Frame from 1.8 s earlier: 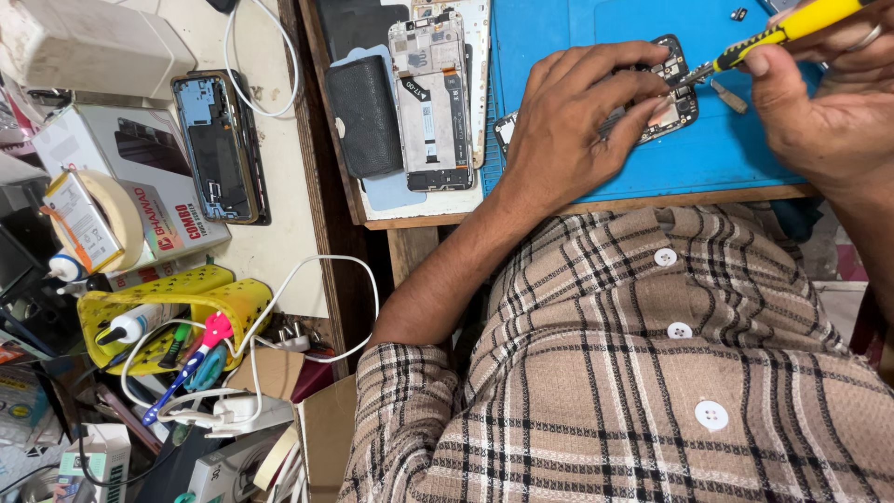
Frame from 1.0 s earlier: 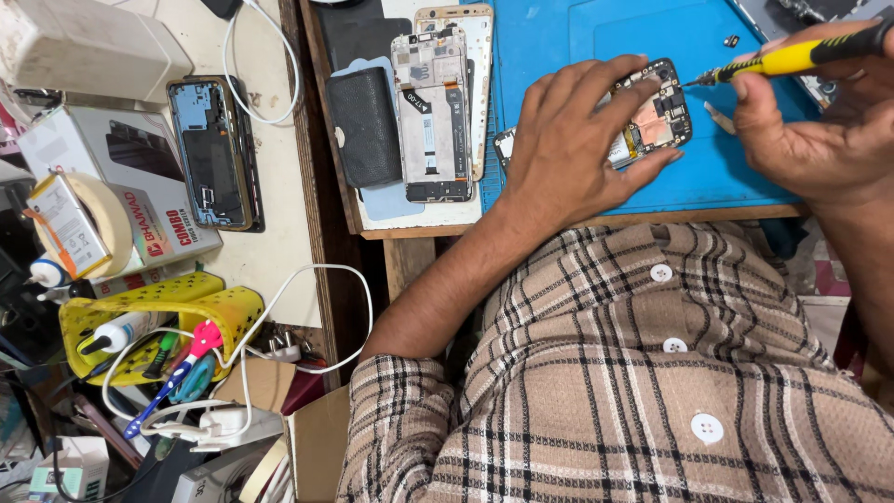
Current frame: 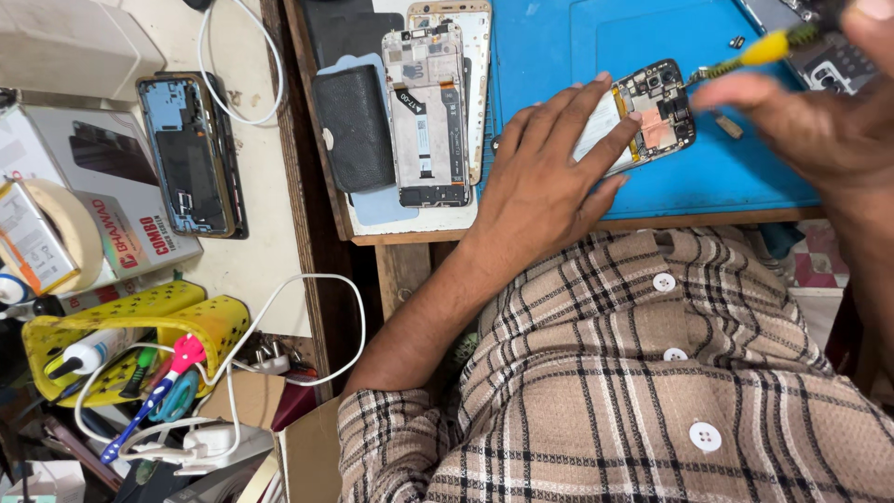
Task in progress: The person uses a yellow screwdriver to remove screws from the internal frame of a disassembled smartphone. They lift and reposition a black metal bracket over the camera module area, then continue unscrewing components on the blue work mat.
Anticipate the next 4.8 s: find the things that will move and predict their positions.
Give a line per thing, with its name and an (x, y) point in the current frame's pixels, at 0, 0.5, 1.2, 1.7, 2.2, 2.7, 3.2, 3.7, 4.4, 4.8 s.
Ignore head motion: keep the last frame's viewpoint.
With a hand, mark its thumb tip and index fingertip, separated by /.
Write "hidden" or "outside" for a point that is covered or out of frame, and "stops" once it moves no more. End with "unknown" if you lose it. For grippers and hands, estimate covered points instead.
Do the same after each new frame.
yellow and black screwdriver: (765, 49) (785, 73) (785, 64) (792, 61) (789, 48) (787, 64) (804, 64) (852, 83) (854, 104) (877, 15)
left hand: (620, 183)/(634, 118) (619, 181)/(644, 122) (620, 173)/(645, 118) (619, 174)/(643, 111) (626, 167)/(670, 139) (624, 173)/(649, 142) (625, 175)/(643, 140) (627, 185)/(657, 118) (620, 182)/(637, 96) (627, 186)/(640, 97)
right hand: (720, 100)/(818, 33) (726, 105)/(835, 39) (737, 81)/(853, 16) (724, 90)/(833, 12) (762, 75)/(769, 24) (761, 82)/(818, 40) (747, 90)/(852, 38) (723, 88)/(830, 33) (712, 86)/(796, 40) (803, 50)/outside

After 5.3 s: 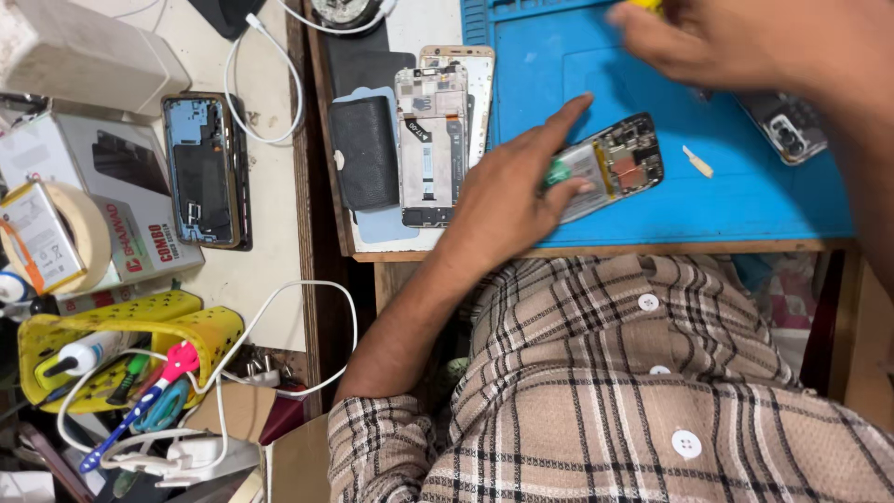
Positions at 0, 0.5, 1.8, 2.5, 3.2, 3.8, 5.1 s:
yellow and black screwdriver: (644, 4) (557, 36) stops
opened smartphone with white battery: (580, 179) (584, 145) (630, 154) (632, 166) (622, 170) (629, 173) (621, 181)
black camera cover bracket: (777, 46) (777, 46) (843, 55) (636, 121) (630, 128) (642, 133) (622, 146)
left hand: (596, 193)/(588, 106) (571, 149)/(565, 117) (605, 153)/(591, 81) (610, 156)/(609, 104) (591, 136)/(609, 113) (602, 144)/(613, 133) (626, 148)/(608, 150)
right hand: (650, 47)/(685, 50) (772, 41)/(767, 37) (870, 96)/(835, 78) (657, 135)/(681, 145) (614, 188)/(652, 135) (664, 130)/(690, 84) (672, 110)/(679, 114)

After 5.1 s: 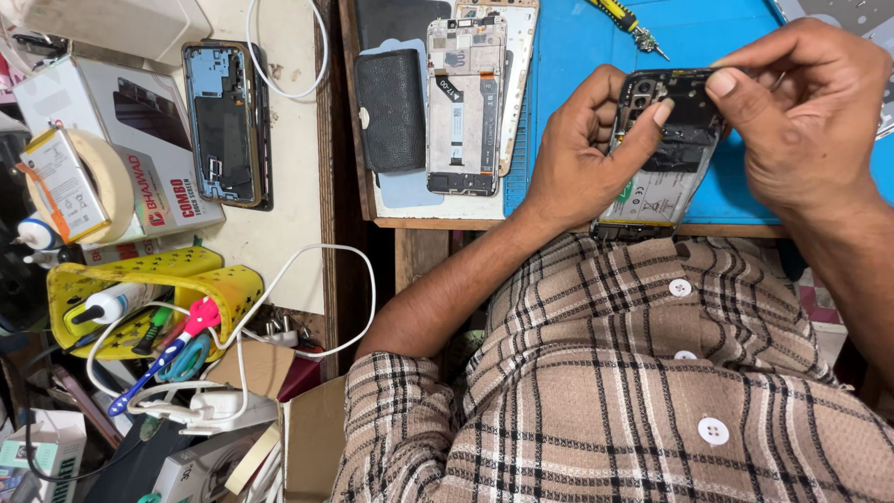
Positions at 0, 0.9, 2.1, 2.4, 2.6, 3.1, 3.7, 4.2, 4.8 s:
yellow and black screwdriver: (603, 4) (603, 4) (603, 4) (603, 4) (603, 4) (603, 4) (603, 4) (603, 4) (841, 27)
opened smartphone with white battery: (654, 154) (666, 157) (675, 160) (664, 146) (654, 149) (652, 152) (662, 148) (551, 107) (603, 149)
black camera cover bracket: (670, 106) (681, 112) (689, 118) (682, 86) (675, 85) (672, 88) (684, 96) (553, 36) (649, 104)
left hand: (664, 117)/(643, 118) (664, 126)/(642, 122) (668, 137)/(642, 140) (668, 102)/(663, 94) (664, 94)/(663, 87) (661, 98)/(661, 88) (675, 115)/(667, 102) (559, 82)/(542, 26) (636, 137)/(644, 30)
right hand: (718, 76)/(726, 80) (728, 91)/(735, 85) (754, 118)/(748, 101) (748, 79)/(731, 79) (773, 73)/(725, 74) (748, 82)/(717, 78) (729, 86)/(730, 75) (705, 49)/(718, 12) (846, 44)/(850, 30)

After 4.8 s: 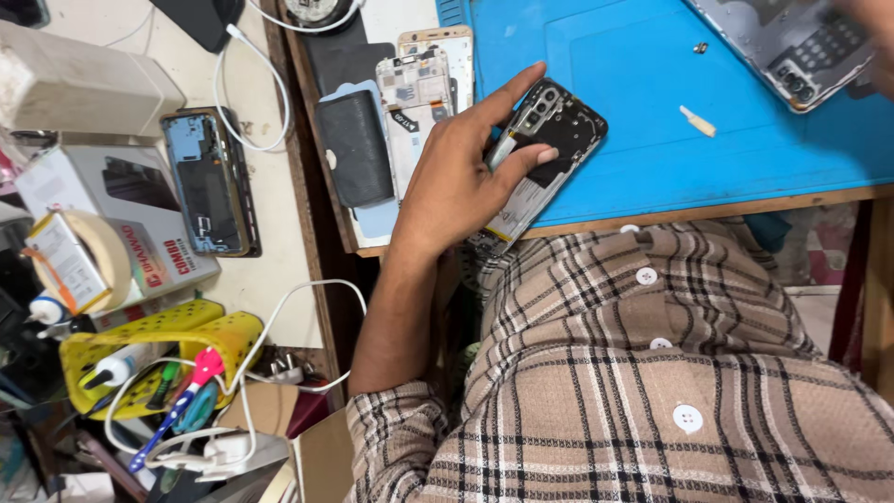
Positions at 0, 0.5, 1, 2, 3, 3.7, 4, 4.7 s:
yellow and black screwdriver: (730, 17) outside outside (807, 73) (751, 119) (721, 48) (694, 71) (645, 97)
opened smartphone with white battery: (525, 170) (593, 122) (581, 122) (570, 110) stops
black camera cover bracket: (557, 124) (630, 83) (629, 94) stops
left hand: (552, 156)/(539, 62) (624, 119)/(630, 11) (611, 159)/(632, 48) (629, 153)/(621, 94) (619, 142)/(620, 130) (620, 171)/(619, 128) stops
right hand: (752, 35)/(754, 21) outside/(853, 69) (890, 48)/(880, 39) (773, 87)/(789, 58) (717, 125)/(742, 95) (690, 74)/(695, 61) (656, 89)/(679, 60) (628, 118)/(674, 71)

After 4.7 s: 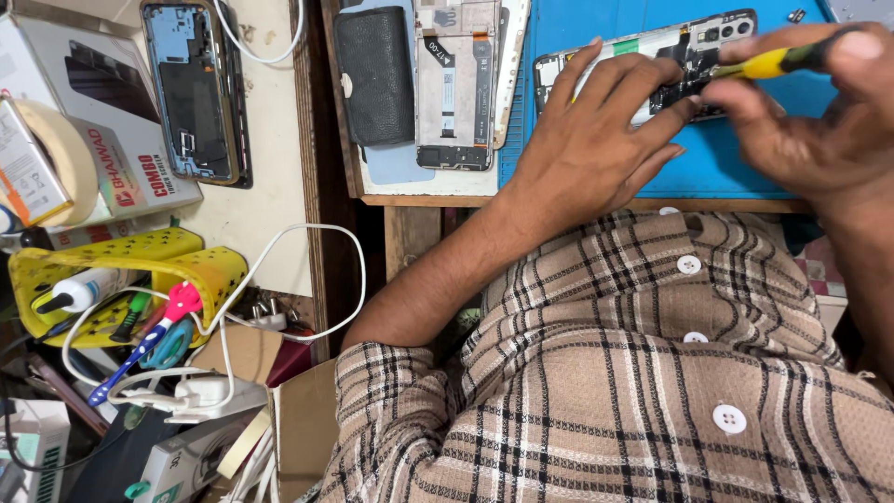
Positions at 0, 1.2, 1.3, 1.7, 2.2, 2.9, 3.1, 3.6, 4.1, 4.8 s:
yellow and black screwdriver: (768, 64) (753, 41) (798, 15) (754, 42) (759, 43) (748, 64) (757, 55) outside outside (875, 36)
opened smartphone with white battery: (647, 77) (649, 73) (645, 75) (658, 76) (657, 73) (648, 80) (657, 74) (670, 60) (670, 60) (661, 69)
black camera cover bracket: (718, 59) (721, 57) (721, 61) (722, 62) (720, 61) (716, 66) (723, 60) (749, 48) (749, 48) (739, 46)
left hand: (676, 155)/(692, 103) (678, 123)/(685, 10) (680, 124)/(685, 18) (686, 130)/(671, 77) (681, 125)/(667, 77) (680, 128)/(670, 80) (680, 125)/(671, 76) (698, 126)/(687, 105) (711, 125)/(705, 108) (725, 129)/(731, 115)
right hand: (713, 90)/(809, 37) (732, 63)/outside (733, 71)/outside (720, 61)/outside (721, 74)/(816, 3) (721, 90)/outside (714, 90)/(826, 32) outside outside outside/(866, 57)

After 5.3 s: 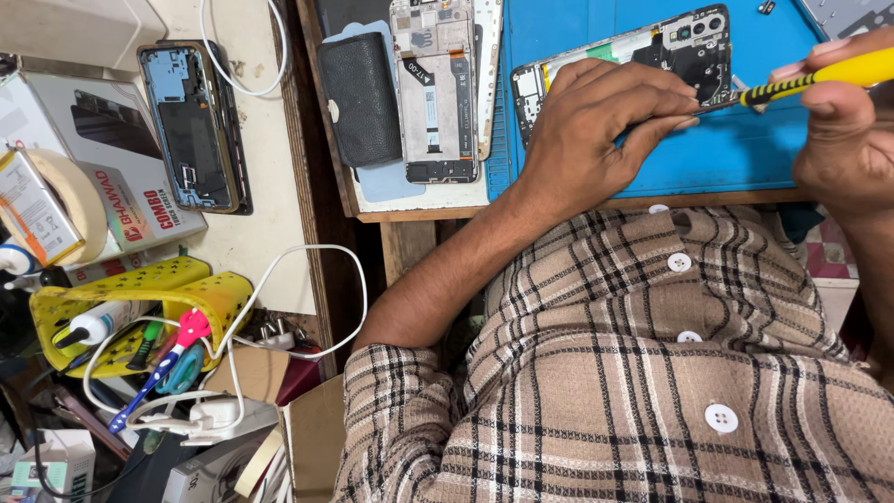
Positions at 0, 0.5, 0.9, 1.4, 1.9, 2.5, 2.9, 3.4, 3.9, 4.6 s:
yellow and black screwdriver: (845, 74) (837, 90) (827, 101) (839, 87) (869, 63) outside (864, 64) (828, 85) (845, 74) (862, 69)
left hand: (685, 128)/(687, 113) (681, 125)/(686, 111) (680, 122)/(684, 109) (676, 122)/(689, 100) (662, 114)/(678, 101) (668, 130)/(674, 122) (664, 128)/(680, 111) (671, 123)/(676, 108) (675, 122)/(678, 106) (690, 123)/(682, 106)
right hand: (816, 101)/(797, 95) (790, 114)/(799, 99) (785, 120)/(806, 84) (800, 112)/(801, 74) (846, 89)/(844, 55) (880, 57)/(869, 35) (827, 72)/(848, 44) (779, 104)/outside (800, 90)/(857, 48) (836, 89)/(832, 63)

